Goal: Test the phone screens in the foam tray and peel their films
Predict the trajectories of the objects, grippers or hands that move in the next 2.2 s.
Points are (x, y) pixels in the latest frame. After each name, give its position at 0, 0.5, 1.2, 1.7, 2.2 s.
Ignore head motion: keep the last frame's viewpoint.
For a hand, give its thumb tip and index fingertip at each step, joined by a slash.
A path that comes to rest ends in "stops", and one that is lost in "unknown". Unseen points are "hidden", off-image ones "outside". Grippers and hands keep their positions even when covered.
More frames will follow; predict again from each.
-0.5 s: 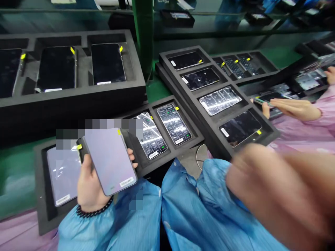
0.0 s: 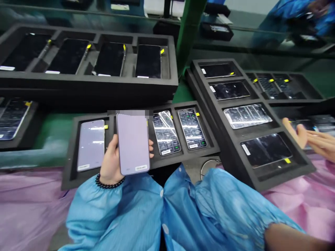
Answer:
smartphone with lit pale screen: (133, 143) (131, 156) (140, 176) (138, 187) (154, 187)
clear screen film with barcode label: (133, 143) (131, 156) (133, 180) (134, 189) (131, 214)
left hand: (117, 133)/(142, 135) (115, 147)/(145, 147) (120, 170)/(149, 164) (112, 179)/(153, 178) (139, 165)/(167, 173)

